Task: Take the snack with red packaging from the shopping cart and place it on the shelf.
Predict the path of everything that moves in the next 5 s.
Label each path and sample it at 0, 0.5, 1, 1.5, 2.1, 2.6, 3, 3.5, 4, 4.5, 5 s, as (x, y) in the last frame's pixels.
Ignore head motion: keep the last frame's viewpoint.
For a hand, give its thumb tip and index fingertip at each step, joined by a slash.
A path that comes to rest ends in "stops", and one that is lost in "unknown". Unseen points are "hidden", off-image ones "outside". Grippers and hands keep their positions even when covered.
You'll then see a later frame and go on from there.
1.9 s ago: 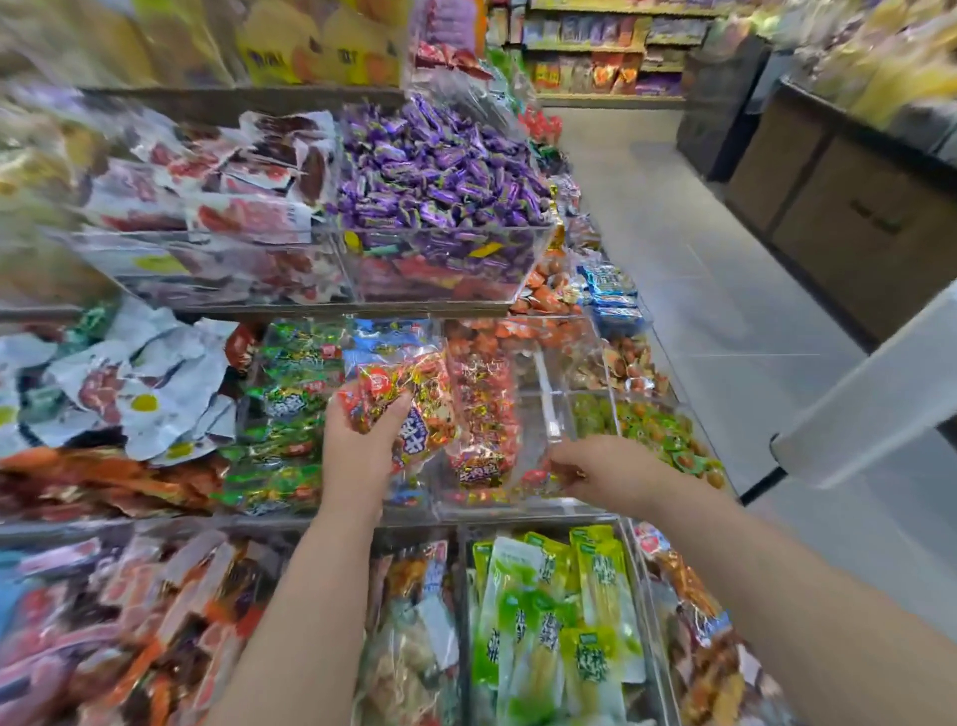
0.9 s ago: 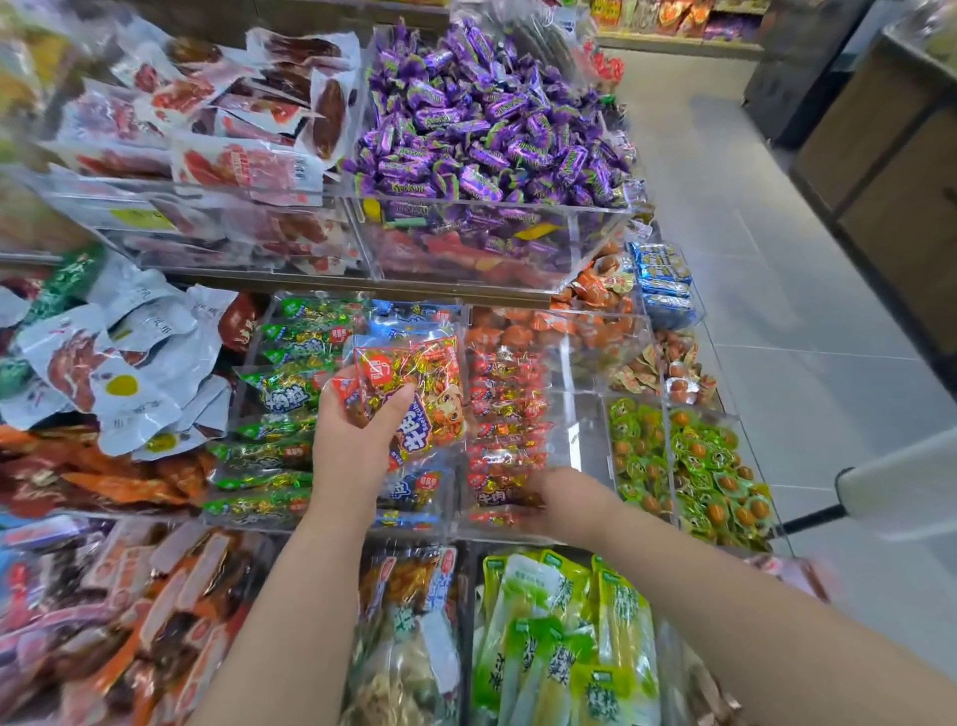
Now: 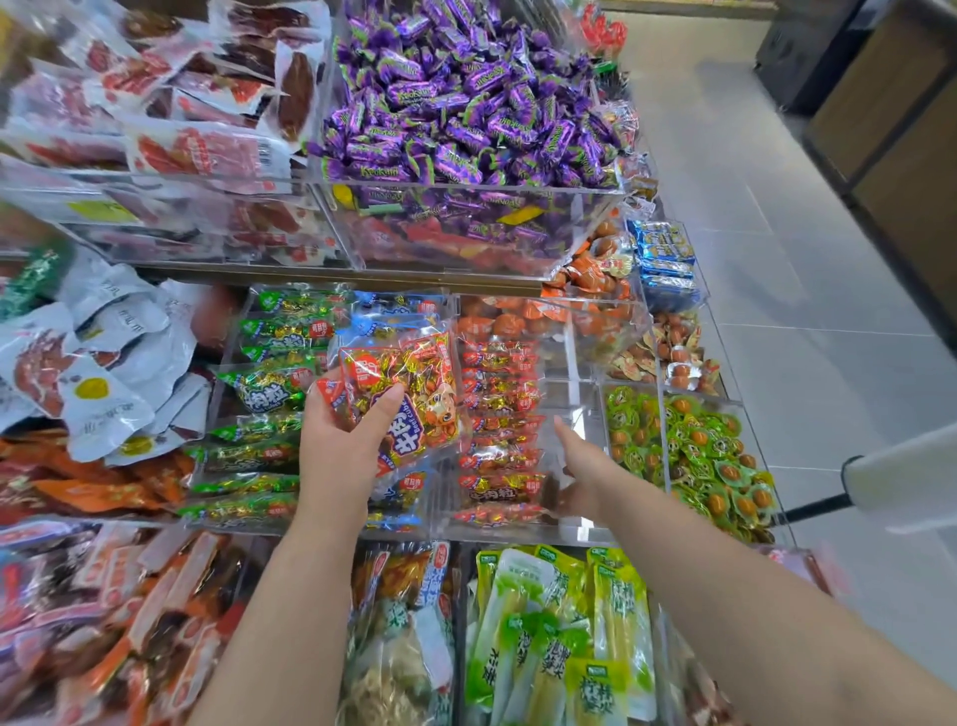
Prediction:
red beef snack packet: (404, 398) (435, 413) (551, 457) (574, 476) (590, 364) (563, 384) (563, 379) (556, 375) (567, 373) (561, 369) hidden
red beef snack packet: (338, 394) (368, 394) (491, 434) (508, 443) (452, 369) (456, 390) (453, 388) (454, 388) (454, 387) (468, 387) (537, 387)
left hand: (403, 387)/(368, 369) (440, 404)/(397, 367) (543, 451)/(524, 392) (564, 447)/(534, 384) (460, 348)/(420, 317) (462, 364)/(436, 342) (459, 368)/(454, 350) (457, 366)/(453, 344) (458, 366)/(451, 345) (446, 319)/(448, 340) (516, 401)/(518, 369)
right hand: (543, 419)/(543, 460) (549, 404)/(534, 439) (577, 462)/(593, 429) (570, 477)/(599, 370) (597, 365)/(588, 347) (580, 369)/(569, 371) (589, 367)/(579, 367) (561, 377)/(553, 346) (578, 367)/(594, 359) (562, 361)/(560, 352) (552, 406)/(562, 372)

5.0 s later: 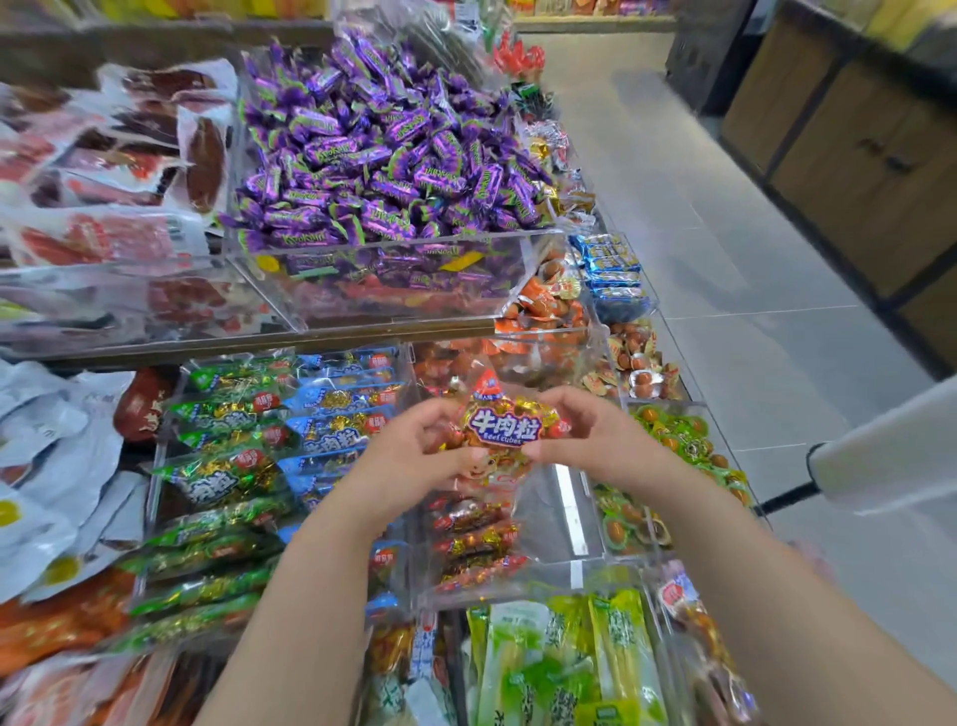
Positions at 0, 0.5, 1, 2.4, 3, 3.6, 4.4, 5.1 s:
red beef snack packet: (501, 436) (541, 398) (530, 413) (539, 416) stops
left hand: (481, 454)/(478, 419) (432, 442)/(385, 369) (415, 439)/(379, 368) (563, 546)/(560, 530) outside outside outside outside
right hand: (518, 455)/(524, 418) (564, 399)/(552, 380) (551, 408)/(538, 404) (631, 545)/(621, 541) outside outside outside outside

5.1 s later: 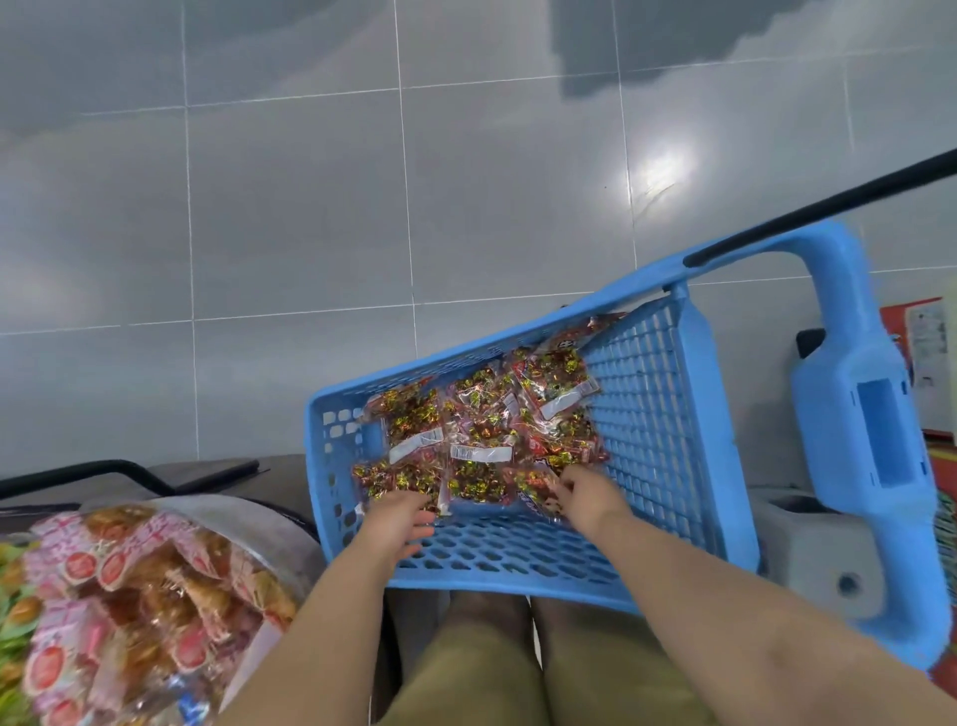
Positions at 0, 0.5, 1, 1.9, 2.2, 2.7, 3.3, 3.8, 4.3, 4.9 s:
red beef snack packet: (547, 482) (489, 456) (426, 498) hidden hidden hidden hidden hidden hidden hidden
red beef snack packet: hidden hidden (550, 470) (435, 473) (425, 487) (418, 499) outside outside outside outside
red beef snack packet: (555, 382) (555, 382) (555, 382) (551, 380) (551, 383) (528, 411) (215, 671) outside outside outside
left hand: (424, 494)/(425, 499) (488, 457)/(467, 446) (427, 504)/(420, 489) (431, 467)/(418, 446) (422, 478)/(405, 458) (414, 490)/(397, 473) outside outside outside outside
right hand: (559, 483)/(562, 494) (537, 413)/(528, 424) (550, 472)/(560, 452) (530, 425)/(530, 402) (555, 382)/(557, 392) (535, 435)/(539, 419) outside/(188, 662) outside outside outside

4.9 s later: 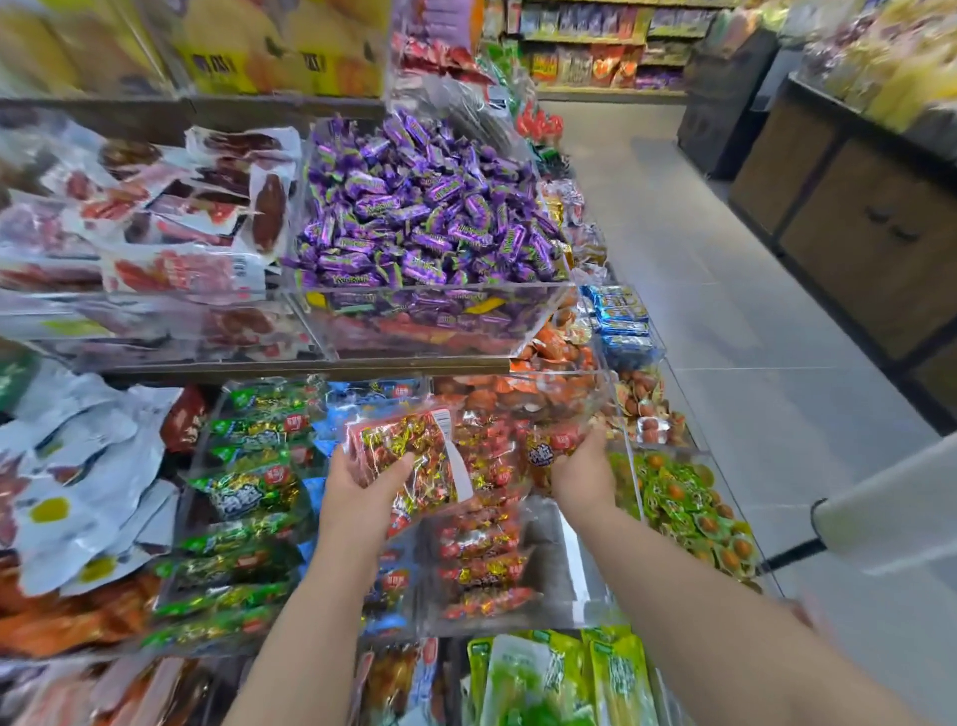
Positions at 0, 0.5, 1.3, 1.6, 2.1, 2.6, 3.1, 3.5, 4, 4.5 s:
red beef snack packet: hidden hidden hidden hidden hidden (454, 509) (481, 496) (441, 483) (439, 487) (436, 490)
red beef snack packet: (410, 463) (415, 469) (415, 475) (417, 476) (493, 465) (517, 504) (529, 549) (571, 478) (552, 472) (558, 485)
left hand: (408, 448)/(352, 433) (411, 455)/(353, 428) (416, 472)/(383, 436) (418, 475)/(382, 439) (504, 459)/(444, 403) (468, 440)/(466, 453) (520, 515)/(487, 464) (440, 466)/(405, 435) (434, 471)/(421, 450) (434, 473)/(425, 455)
right hand: (569, 461)/(593, 432) (561, 465)/(570, 476) (529, 473)/(561, 491) (518, 466)/(559, 469) (513, 481)/(537, 430) (543, 529)/(525, 539) (527, 581)/(529, 466) (579, 490)/(581, 465) (574, 478)/(557, 473) (542, 519)/(571, 496)

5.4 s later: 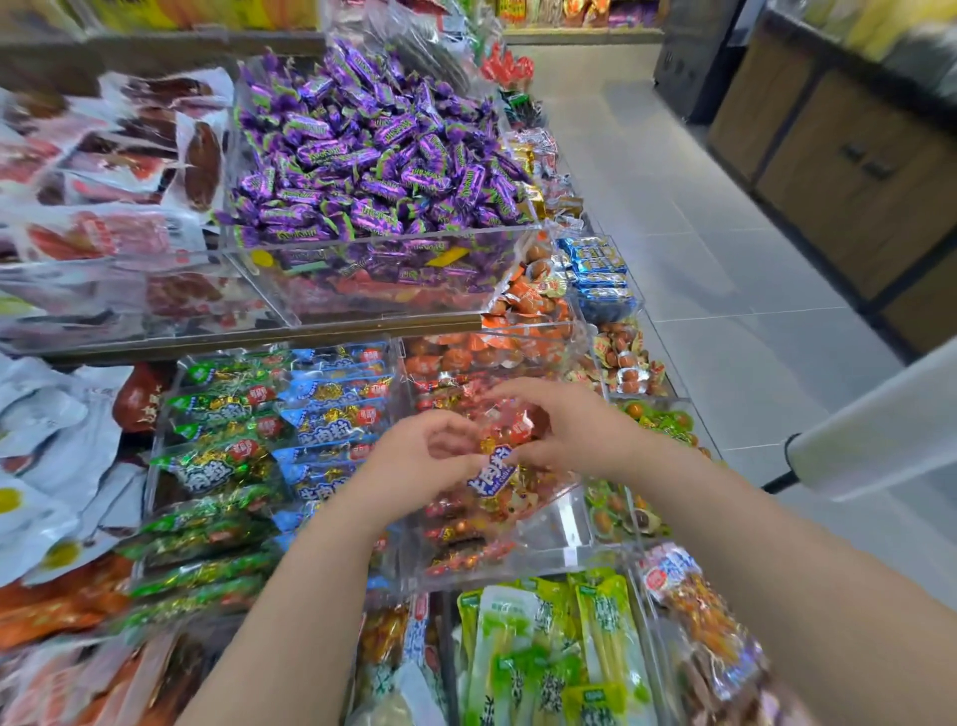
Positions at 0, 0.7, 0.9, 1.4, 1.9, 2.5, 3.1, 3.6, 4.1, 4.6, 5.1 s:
red beef snack packet: (511, 461) (533, 453) (541, 460) (532, 441) (534, 458) (534, 458) hidden hidden hidden hidden hidden
left hand: (489, 457)/(481, 430) (412, 466)/(380, 393) (409, 468)/(380, 394) (406, 472)/(379, 396) (445, 477)/(444, 457) outside outside outside outside outside outside
right hand: (505, 458)/(484, 395) (559, 436)/(546, 411) (519, 482)/(528, 465) (514, 451)/(538, 436) (568, 482)/(570, 491) outside outside outside outside outside outside

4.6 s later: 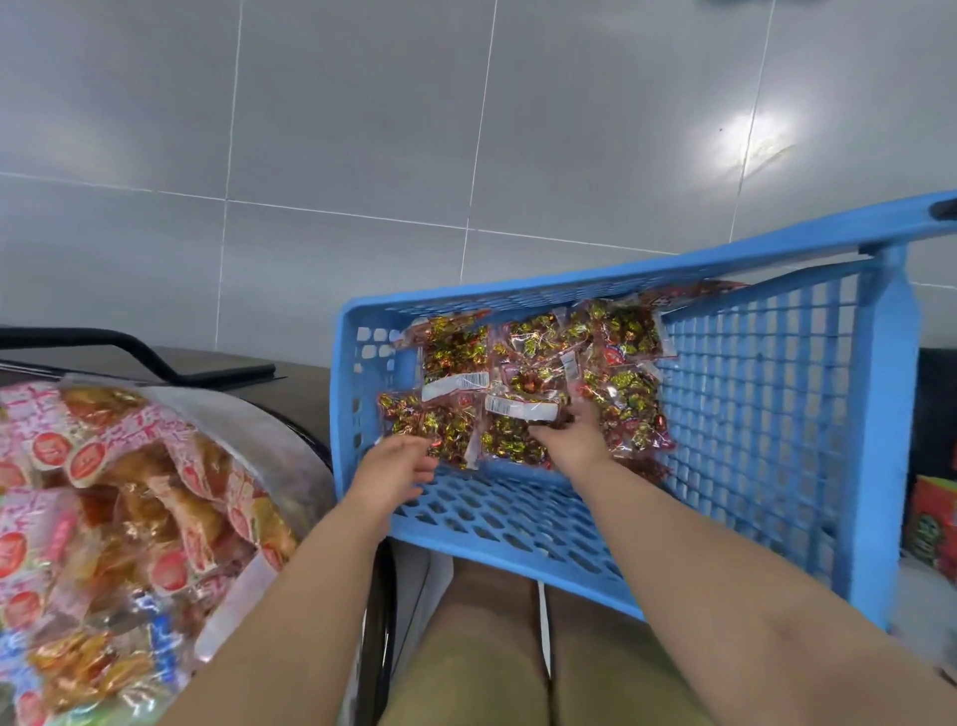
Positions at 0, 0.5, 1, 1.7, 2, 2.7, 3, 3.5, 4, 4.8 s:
red beef snack packet: (520, 427) (489, 430) (479, 436) (454, 434) (464, 431) hidden hidden hidden hidden hidden
red beef snack packet: (628, 404) (628, 404) (631, 396) (596, 400) (563, 419) (480, 407) (468, 420) (415, 508) outside outside
red beef snack packet: (621, 332) (621, 332) (621, 332) (621, 332) (621, 332) (615, 333) (609, 353) (563, 452) (360, 646) outside
left hand: (422, 440)/(431, 443) (454, 379)/(493, 412) (470, 416)/(469, 399) (446, 407)/(441, 394) (461, 392)/(462, 386) (475, 401)/(455, 376) (461, 405)/(441, 383) (419, 459)/(389, 432) (176, 695)/(231, 571) outside
right hand: (527, 426)/(556, 411) (515, 444)/(515, 423) (621, 391)/(661, 373) (589, 384)/(638, 386) (575, 426)/(581, 407) (605, 337)/(599, 354) (627, 367)/(631, 360) (617, 434)/(613, 408) (352, 553)/(351, 530) unknown

